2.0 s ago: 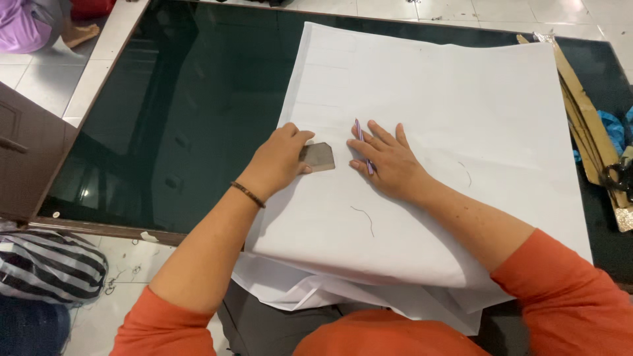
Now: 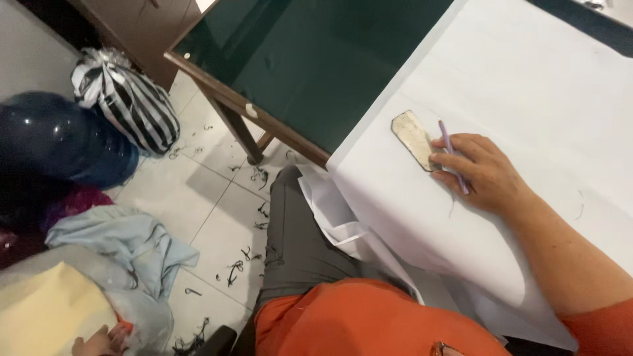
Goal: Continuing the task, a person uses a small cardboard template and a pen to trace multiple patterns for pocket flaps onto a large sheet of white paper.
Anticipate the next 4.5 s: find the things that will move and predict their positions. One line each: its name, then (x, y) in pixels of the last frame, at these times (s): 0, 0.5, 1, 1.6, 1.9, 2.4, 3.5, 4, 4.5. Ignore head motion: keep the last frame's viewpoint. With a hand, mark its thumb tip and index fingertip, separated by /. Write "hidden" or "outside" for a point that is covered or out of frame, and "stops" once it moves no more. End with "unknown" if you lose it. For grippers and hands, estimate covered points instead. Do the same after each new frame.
small cardboard pocket-flap template: (415, 141) (420, 143) (441, 154) (433, 170) (431, 164) (430, 166) (420, 163) stops
purple striped pen: (453, 156) (452, 163) (471, 176) (467, 191) (472, 168) (602, 17) (473, 174) (475, 180) (475, 180)
right hand: (436, 171)/(430, 160) (437, 174)/(433, 165) (456, 189)/(452, 177) (457, 199)/(453, 194) (470, 179)/(460, 164) (548, 39)/(563, 27) (458, 184)/(453, 175) (455, 187)/(454, 172) (454, 188)/(456, 170)

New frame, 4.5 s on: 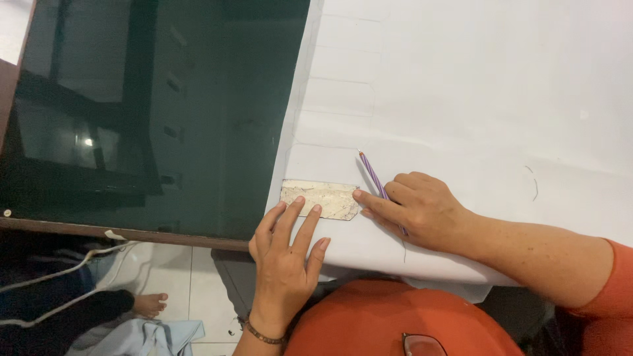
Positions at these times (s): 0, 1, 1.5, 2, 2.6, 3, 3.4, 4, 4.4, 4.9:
purple striped pen: (383, 193) (382, 194) (382, 195) (381, 194) (316, 149) (294, 165) (292, 168) (301, 156) (330, 170) (337, 233)
left hand: (325, 238)/(319, 209) (335, 235)/(333, 205) (336, 234)/(333, 204) (347, 234)/(334, 206) (363, 236)/(334, 208) (360, 235)/(333, 217) (358, 235)/(334, 218) (359, 235)/(333, 215) (352, 233)/(333, 213) (305, 198)/(329, 200)
right hand: (367, 208)/(359, 193) (365, 208)/(359, 195) (365, 208)/(359, 195) (364, 208)/(358, 195) (301, 163)/(303, 167) (277, 181)/(280, 185) (275, 180)/(278, 180) (285, 162)/(287, 163) (309, 178)/(311, 176) (317, 233)/(311, 228)

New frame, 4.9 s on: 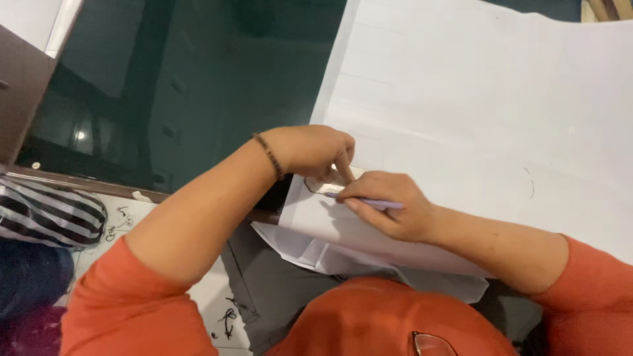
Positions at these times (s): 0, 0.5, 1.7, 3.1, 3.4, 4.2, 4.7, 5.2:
small cardboard pocket-flap template: (336, 181) (335, 180) (338, 182) (339, 181) (342, 180) (314, 151) (313, 157) (306, 160)
purple striped pen: (366, 202) (337, 197) (391, 180) (403, 156) (417, 151) (381, 98) (383, 93) (384, 92)
large white paper sheet: (478, 132) (478, 132) (478, 132) (478, 132) (478, 132) (444, 115) (446, 108) (443, 104)
left hand: (325, 181)/(348, 184) (322, 182)/(340, 183) (323, 183)/(351, 186) (321, 181)/(347, 184) (338, 184)/(349, 184) (310, 165)/(318, 143) (308, 157)/(318, 166) (335, 197)/(321, 168)
right hand: (348, 200)/(341, 197) (317, 193)/(311, 187) (373, 181)/(375, 185) (390, 154)/(391, 163) (402, 149)/(393, 136) (370, 110)/(367, 89) stops

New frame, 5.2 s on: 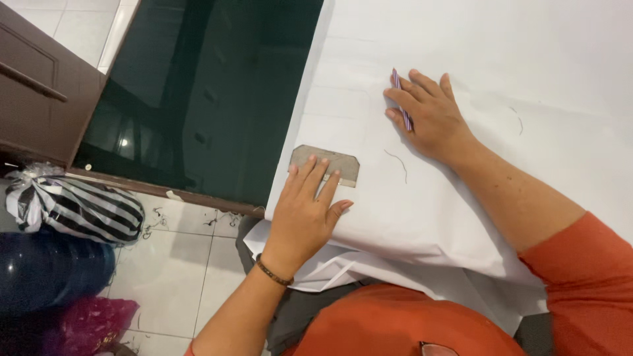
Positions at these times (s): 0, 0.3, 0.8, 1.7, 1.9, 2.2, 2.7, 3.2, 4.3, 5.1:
purple striped pen: (403, 100) (410, 107) (381, 159) (381, 159) (381, 160) (383, 152) (406, 104) (309, 124) (305, 126) (319, 129)
right hand: (390, 113)/(388, 96) (395, 112)/(393, 103) (375, 161)/(364, 161) (373, 159)/(364, 161) (373, 160)/(364, 160) (376, 155)/(362, 151) (386, 111)/(382, 110) (293, 133)/(295, 138) (293, 132)/(296, 137) (306, 132)/(308, 133)

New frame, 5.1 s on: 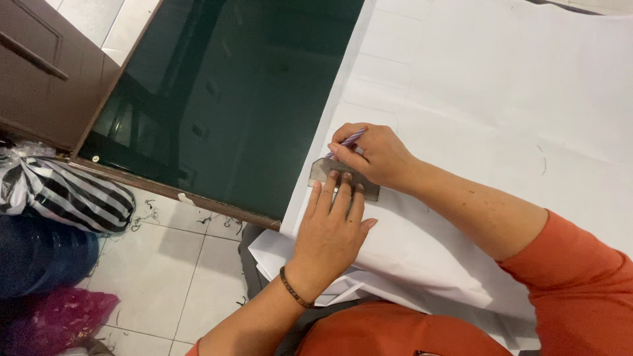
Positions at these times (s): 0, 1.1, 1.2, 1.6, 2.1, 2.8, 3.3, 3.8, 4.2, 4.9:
purple striped pen: (345, 143) (395, 176) (394, 179) (387, 184) (386, 181) (387, 180) (358, 185) (345, 189) (381, 183) (404, 183)
left hand: (375, 218)/(360, 188) (359, 200)/(356, 188) (349, 195)/(351, 189) (329, 177)/(354, 186) (327, 177)/(353, 183) (327, 178)/(353, 183) (328, 178)/(346, 183) (327, 180)/(344, 183) (328, 181)/(351, 183) (329, 178)/(352, 181)
right hand: (332, 145)/(333, 146) (383, 174)/(388, 174) (384, 176)/(389, 177) (379, 181)/(388, 185) (376, 186)/(383, 187) (375, 185)/(379, 186) (344, 189)/(338, 184) (333, 191)/(327, 186) (365, 186)/(366, 186) (393, 184)/(393, 187)

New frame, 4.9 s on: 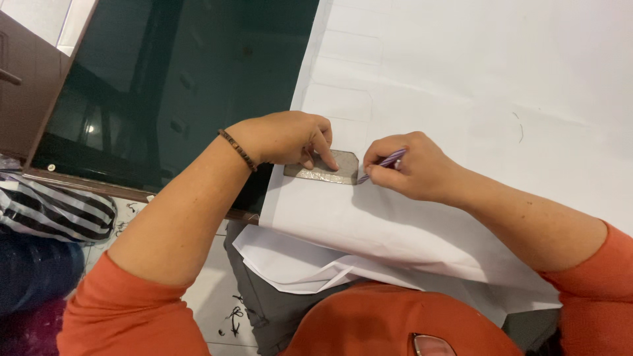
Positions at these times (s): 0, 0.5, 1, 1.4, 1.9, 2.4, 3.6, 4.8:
purple striped pen: (383, 165) (389, 140) (389, 112) (376, 169) (379, 171) (379, 172) (378, 171) (337, 111)
left hand: (306, 167)/(330, 167) (311, 172)/(330, 135) (337, 195)/(332, 170) (345, 197)/(331, 171) (342, 195)/(332, 169) (343, 193)/(332, 168) (342, 192)/(331, 166) (355, 200)/(333, 172)
right hand: (371, 167)/(372, 170) (375, 148)/(370, 136) (378, 122)/(373, 111) (370, 174)/(356, 166) (374, 174)/(361, 166) (373, 172)/(361, 163) (372, 172)/(361, 164) (319, 123)/(315, 128)

